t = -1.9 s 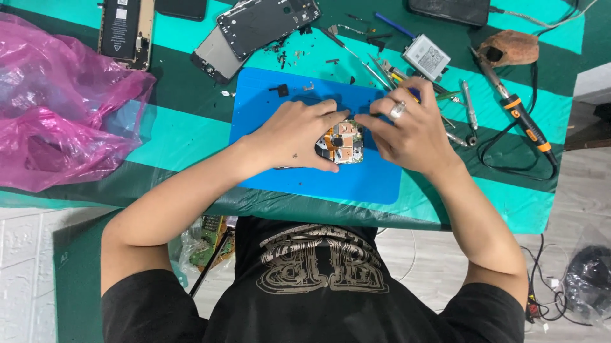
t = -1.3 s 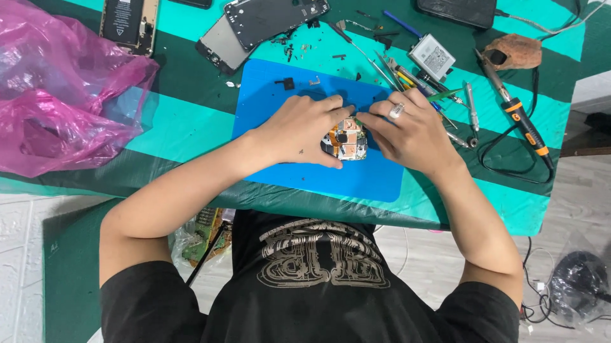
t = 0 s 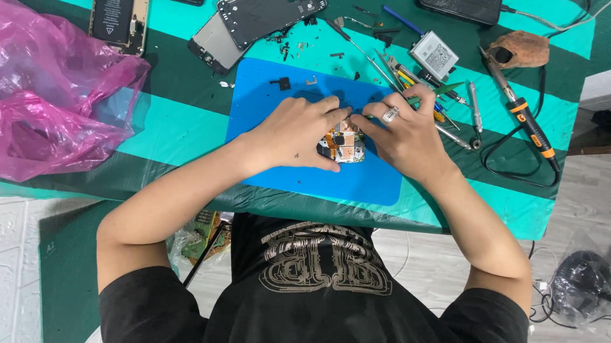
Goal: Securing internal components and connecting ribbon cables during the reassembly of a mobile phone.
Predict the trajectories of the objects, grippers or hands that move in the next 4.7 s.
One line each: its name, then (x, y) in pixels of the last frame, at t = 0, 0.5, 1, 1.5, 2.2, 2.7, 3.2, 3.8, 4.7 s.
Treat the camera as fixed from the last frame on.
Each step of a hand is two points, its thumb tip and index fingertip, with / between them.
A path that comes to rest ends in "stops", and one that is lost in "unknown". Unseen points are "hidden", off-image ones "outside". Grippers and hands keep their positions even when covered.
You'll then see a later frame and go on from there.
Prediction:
green plastic spudger: (440, 91) (444, 89) (431, 100) (427, 110) (427, 106) (425, 106) (430, 108) (437, 108) (430, 107)
left hand: (338, 169)/(344, 112) (337, 170)/(343, 113) (337, 170)/(346, 111) (337, 170)/(342, 114) (339, 171)/(341, 116) (337, 171)/(342, 116) (342, 168)/(345, 114) (344, 143)/(348, 115) (340, 131)/(334, 133)
right hand: (363, 117)/(359, 124) (363, 119)/(362, 124) (355, 127)/(352, 131) (349, 138)/(347, 140) (354, 135)/(347, 139) (348, 135)/(347, 141) (348, 137)/(350, 138) (352, 131)/(356, 130) (353, 133)/(356, 132)

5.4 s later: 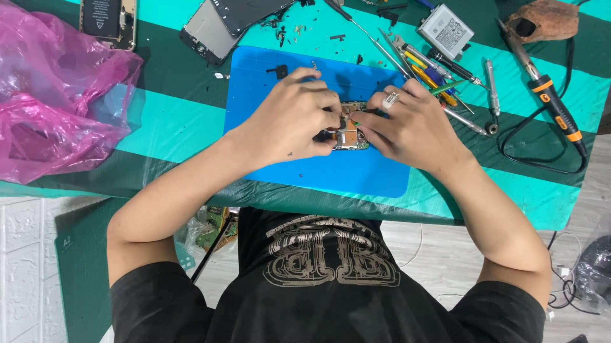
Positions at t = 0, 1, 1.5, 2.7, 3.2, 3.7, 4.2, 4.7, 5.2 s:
green plastic spudger: (438, 91) (391, 97) (370, 100) (365, 96) stops
black precision screwdriver: (458, 69) (458, 69) (458, 69) (458, 69) (457, 65) (429, 77) (350, 123) (352, 124) (350, 136)
left hand: (334, 136)/(334, 126) (323, 159)/(349, 95) (322, 157)/(344, 95) (325, 161)/(340, 102) (324, 154)/(339, 104) (326, 163)/(363, 78) (327, 152)/(354, 82) (331, 152)/(349, 87) (330, 152)/(346, 92)
right hand: (358, 121)/(357, 120) (400, 89)/(370, 78) (377, 105)/(384, 104) (457, 104)/(458, 105) (463, 74)/(464, 63) (415, 109)/(455, 36) (349, 137)/(361, 109) (348, 137)/(365, 109) (343, 145)/(359, 124)

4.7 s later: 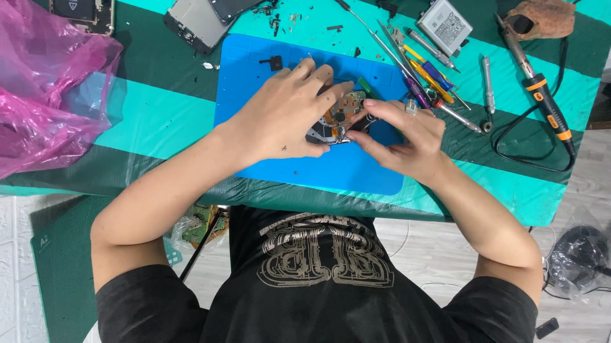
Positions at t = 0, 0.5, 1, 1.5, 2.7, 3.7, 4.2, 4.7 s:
black precision screwdriver: (359, 124) (356, 136) (354, 139) (349, 142) (358, 134) (356, 130) (364, 124) (360, 123)
left hand: (328, 148)/(348, 82) (327, 148)/(345, 86) (327, 147)/(345, 88) (325, 148)/(344, 91) (359, 145)/(366, 139) (359, 153)/(372, 131) (356, 129)/(374, 134) (340, 124)/(366, 135)
right hand: (348, 134)/(367, 105) (342, 142)/(361, 122) (337, 153)/(351, 127) (350, 143)/(344, 134) (357, 150)/(349, 134) (363, 146)/(352, 129) (364, 137)/(356, 116) (360, 136)/(356, 113)

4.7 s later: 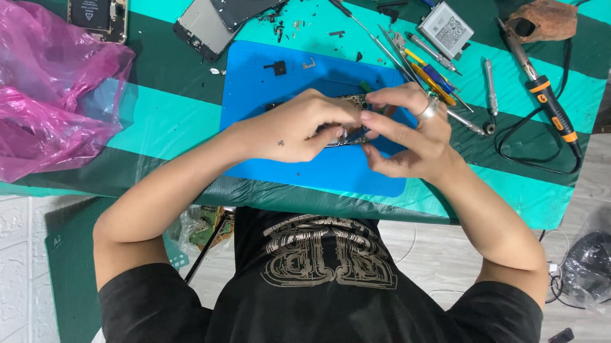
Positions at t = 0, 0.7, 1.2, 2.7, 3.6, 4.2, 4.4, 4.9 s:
black precision screwdriver: (357, 124) (356, 137) (378, 125) (444, 105) (396, 107) (365, 118) (361, 118) (359, 117)
left hand: (341, 127)/(367, 137) (322, 103)/(343, 129) (329, 134)/(350, 135) (357, 135)/(353, 133) (325, 67)/(322, 64) (341, 123)/(335, 122) (334, 121)/(328, 121) (332, 120)/(328, 122)
right hand: (361, 139)/(355, 116) (352, 137)/(352, 125) (364, 131)/(382, 104) (443, 110)/(498, 74) (383, 112)/(410, 86) (368, 124)/(376, 107) (368, 121)/(374, 104) (367, 121)/(374, 102)

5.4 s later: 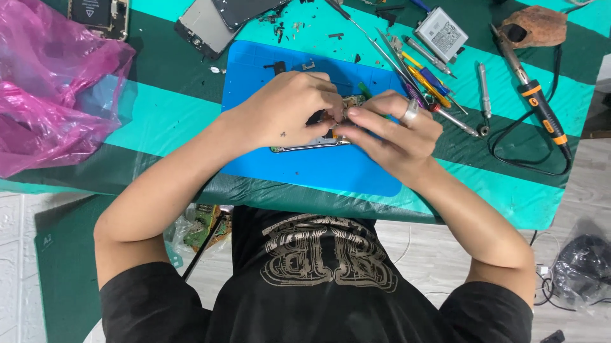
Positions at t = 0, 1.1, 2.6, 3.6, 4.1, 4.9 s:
black precision screwdriver: (347, 121) (351, 115) (345, 118) (371, 115) (393, 105) (366, 103)
left hand: (332, 123)/(326, 124) (330, 111)/(342, 119) (324, 107)/(344, 117) (327, 109)/(349, 114) (356, 121)/(350, 116) (320, 66)/(314, 63)
right hand: (339, 122)/(348, 110) (347, 116)/(352, 93) (339, 123)/(345, 104) (366, 118)/(378, 98) (390, 108)/(415, 86) (367, 107)/(383, 90)

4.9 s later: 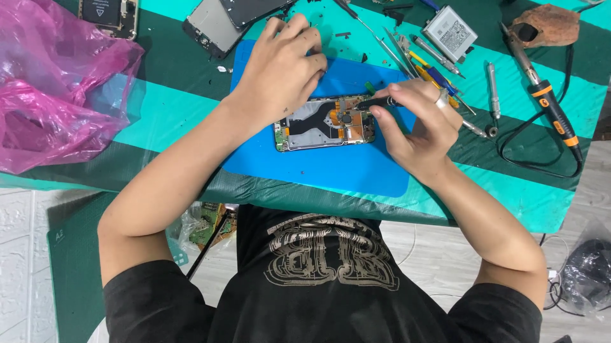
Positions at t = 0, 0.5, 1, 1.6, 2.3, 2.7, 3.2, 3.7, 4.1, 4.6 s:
black precision screwdriver: (373, 103) (363, 96) (364, 95) (367, 95) (371, 96) (363, 98) (359, 97) (363, 90) stops
left hand: (327, 65)/(320, 62) (320, 83)/(334, 87) (331, 119)/(336, 97) (326, 157)/(339, 100) (327, 160)/(344, 103) (327, 161)/(347, 105) (327, 161)/(344, 106) (327, 161)/(340, 104) (327, 160)/(341, 101) (339, 97)/(364, 89)
right hand: (374, 107)/(391, 90) (365, 102)/(379, 86) (366, 102)/(381, 84) (370, 99)/(384, 81) (372, 98)/(387, 80) (355, 105)/(375, 80) (346, 104)/(366, 75) (366, 99)/(368, 63) (356, 97)/(368, 68) (388, 106)/(370, 69)

